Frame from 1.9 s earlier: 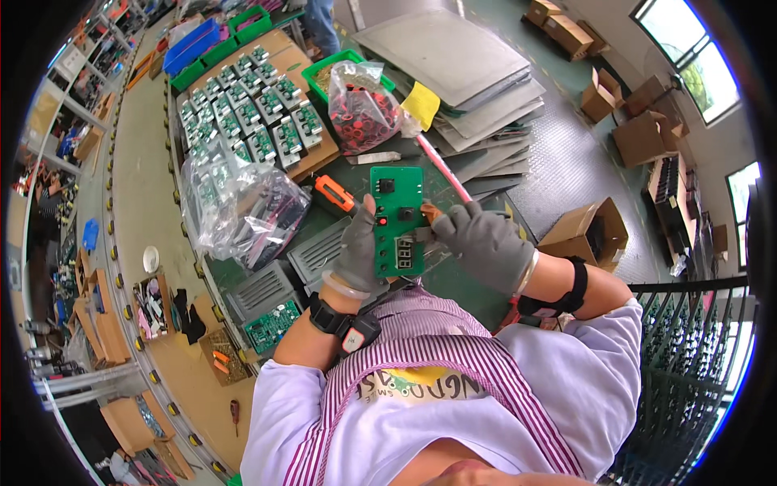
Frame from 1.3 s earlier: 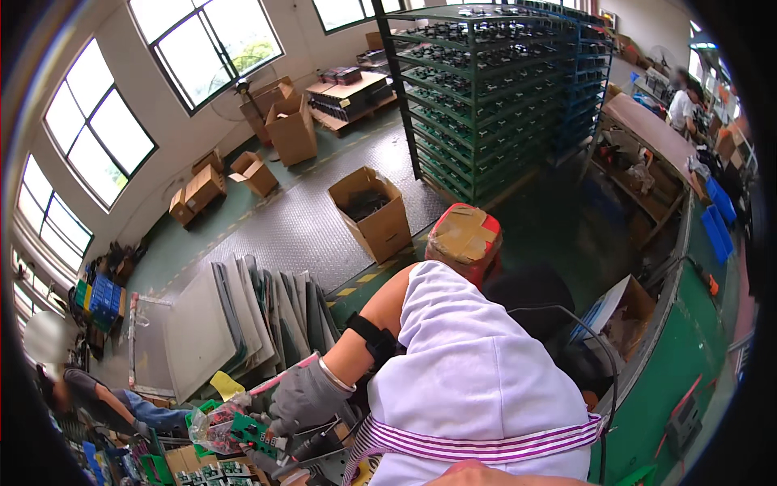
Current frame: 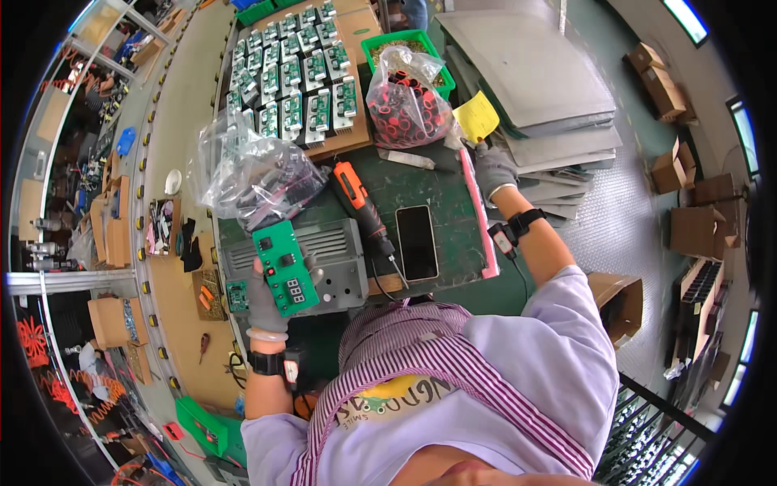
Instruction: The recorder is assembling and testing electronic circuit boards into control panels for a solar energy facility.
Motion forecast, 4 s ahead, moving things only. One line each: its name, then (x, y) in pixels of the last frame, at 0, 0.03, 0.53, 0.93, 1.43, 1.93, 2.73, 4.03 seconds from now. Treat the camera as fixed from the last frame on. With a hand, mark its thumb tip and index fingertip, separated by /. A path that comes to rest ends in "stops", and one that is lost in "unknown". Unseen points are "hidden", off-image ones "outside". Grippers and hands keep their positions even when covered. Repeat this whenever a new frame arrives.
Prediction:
green circuit board with digit display: (285, 267) (285, 270) (289, 270) (336, 276) (338, 275) (323, 284) stops
small dark-handled cutting pliers: hidden hidden (476, 180) (447, 238) (452, 252) stops
orange and black electric screwdriver: (362, 209) (362, 209) (362, 209) (362, 209) (362, 209) (358, 194) (400, 298) outside
left hand: (256, 257)/(293, 238) (256, 261)/(291, 242) (274, 264)/(291, 252) (333, 297)/(336, 273) (344, 299)/(346, 275) (298, 325)/(287, 309) (230, 283)/(227, 282) (252, 285)/(265, 279)
right hand: (472, 160)/(483, 143) (468, 159)/(483, 140) (487, 203)/(488, 174) (460, 256)/(461, 235) (402, 241)/(404, 226) (383, 197)/(380, 164) (446, 302)/(451, 285) outside

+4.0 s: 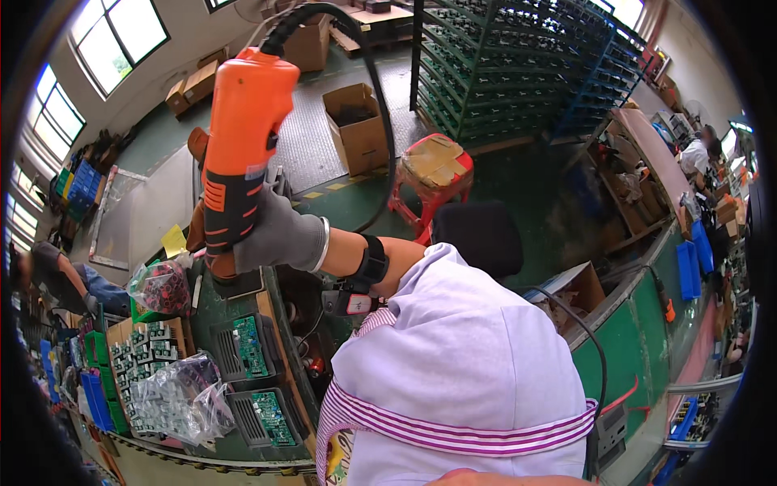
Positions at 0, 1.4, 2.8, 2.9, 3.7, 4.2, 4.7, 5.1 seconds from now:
orange and black electric screwdriver: (242, 152) (129, 322) (143, 247) (144, 251) (164, 278) (160, 289) (133, 300) (141, 296)
left hand: (290, 430)/(289, 419) (275, 438)/(277, 432) (239, 324)/(246, 317) (236, 333)/(244, 326) (239, 340)/(243, 337) (239, 339)/(243, 337) (234, 341)/(243, 336) (237, 338)/(249, 333)
right hand: (215, 267)/(192, 211) (169, 285)/(171, 281) (189, 239)/(183, 253) (187, 260)/(181, 255) (205, 308)/(196, 303) (201, 317)/(193, 312) (177, 307)/(176, 298) (190, 305)/(187, 295)

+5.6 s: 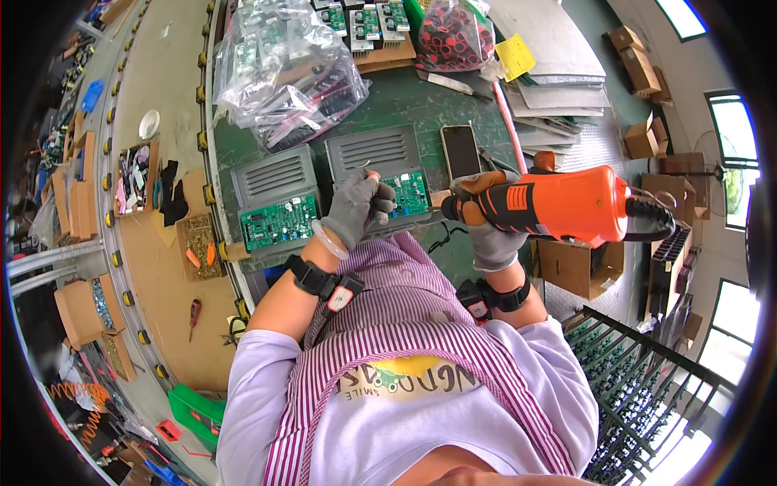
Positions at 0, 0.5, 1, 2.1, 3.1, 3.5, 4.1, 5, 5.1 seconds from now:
orange and black electric screwdriver: (540, 204) (522, 190) (542, 200) (375, 119) (451, 212) (425, 173) (404, 225) (417, 180) (413, 181)
left hand: (376, 179)/(383, 180) (381, 183)/(386, 180) (365, 198)/(375, 201) (353, 240)/(360, 241) (340, 230)/(352, 242) (349, 240)/(360, 245) (353, 233)/(362, 232) stops
right hand: (460, 205)/(476, 185) (443, 202)/(456, 185) (448, 229)/(467, 184) (324, 168)/(322, 154) (365, 255)/(380, 204) (351, 214)/(355, 194) (331, 252)/(329, 228) (348, 219)/(348, 200) (347, 220)/(347, 200)

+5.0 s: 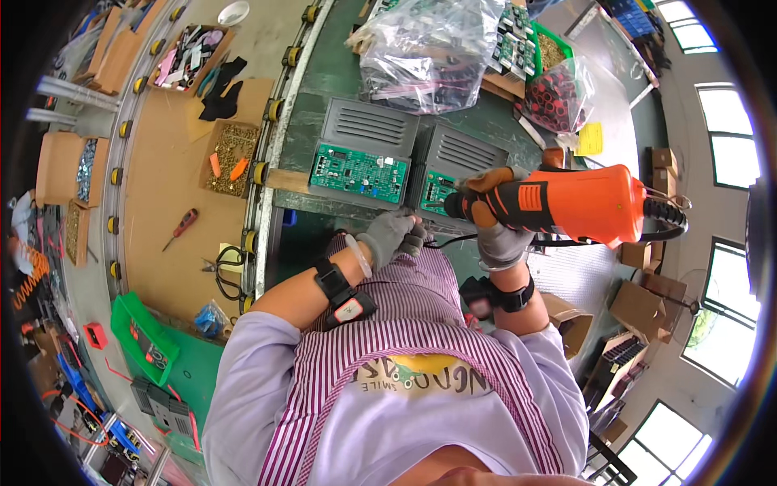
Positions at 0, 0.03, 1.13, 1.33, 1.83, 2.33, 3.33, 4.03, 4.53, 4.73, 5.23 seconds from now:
orange and black electric screwdriver: (552, 203) (549, 202) (595, 234) (591, 238) (574, 201) (517, 156) (560, 187) (565, 223) (568, 238) (564, 239) (563, 227)
left hand: (413, 218)/(419, 222) (414, 218)/(419, 222) (402, 204)/(408, 209) (401, 201)/(410, 210) (390, 188)/(396, 193) (388, 197)/(374, 153) (366, 191)/(370, 200) (378, 193)/(382, 205) (378, 189)/(383, 203) (380, 192)/(385, 211) (384, 202)/(388, 208)
right hand: (473, 204)/(485, 188) (471, 204)/(484, 188) (550, 243)/(541, 200) (531, 244)/(534, 206) (489, 202)/(502, 180) (433, 157)/(444, 141) (494, 198)/(496, 147) (469, 222)/(477, 191) (481, 238)/(488, 205) (472, 237)/(479, 199) (472, 235)/(488, 202)

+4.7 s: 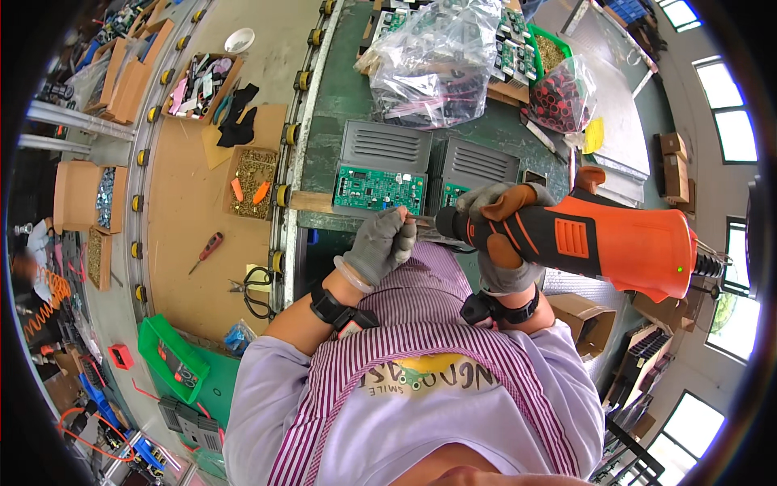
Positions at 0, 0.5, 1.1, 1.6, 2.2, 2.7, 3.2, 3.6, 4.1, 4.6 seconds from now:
orange and black electric screwdriver: (571, 238) (570, 228) (526, 197) (505, 171) (460, 167) (423, 171) (433, 110) (416, 119) (367, 72) (361, 71)
left hand: (401, 208)/(407, 225) (405, 216)/(409, 222) (338, 209)/(341, 159) (342, 205)/(337, 166) (319, 206)/(327, 218) (324, 203)/(336, 207) (256, 183)/(257, 179) (257, 198)/(258, 193) (257, 197)/(255, 192) (251, 195)/(249, 194)
right hand: (488, 244)/(492, 209) (488, 242)/(501, 210) (446, 208)/(456, 190) (435, 200)/(439, 184) (366, 206)/(386, 151) (333, 207)/(356, 160) (358, 139)/(361, 121) (340, 146)/(343, 131) (321, 130)/(326, 103) (321, 131)/(317, 115)

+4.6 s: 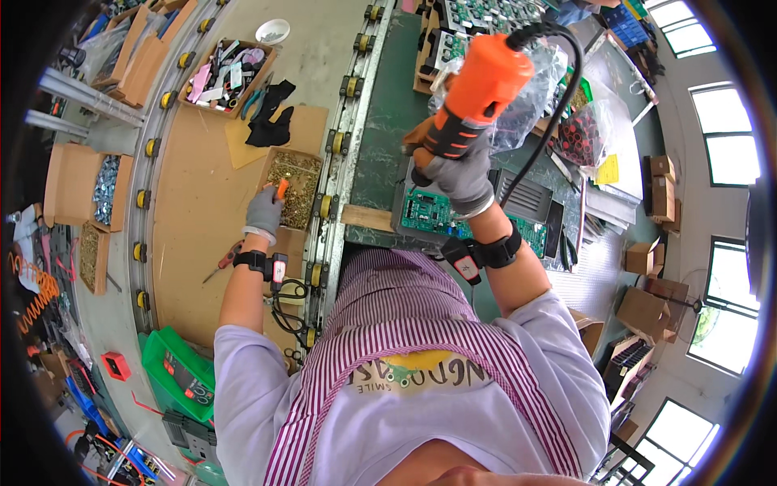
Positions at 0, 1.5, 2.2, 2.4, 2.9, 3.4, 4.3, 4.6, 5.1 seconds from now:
orange and black electric screwdriver: (471, 107) (569, 242) (517, 197) (496, 183) (584, 220) (572, 325) (570, 245) (573, 244) (573, 239)
clear plastic bag of cables: (510, 103) (510, 103) (510, 103) (510, 103) (510, 103) (510, 103) (513, 120) (493, 116) (498, 108)
left hand: (279, 201)/(276, 199) (396, 217)/(405, 229) (396, 221)/(397, 228) (395, 220)/(399, 226) (391, 218)/(387, 228) (379, 203)/(368, 200) (474, 88)/(461, 86) (480, 96)/(475, 92) (491, 103)/(488, 87)
right hand: (420, 155)/(418, 138) (495, 252)/(502, 217) (439, 213)/(446, 199) (424, 211)/(425, 197) (490, 272)/(498, 245) (581, 332)/(586, 315) (568, 237)/(567, 230) (570, 251)/(570, 238) (592, 227)/(588, 213)

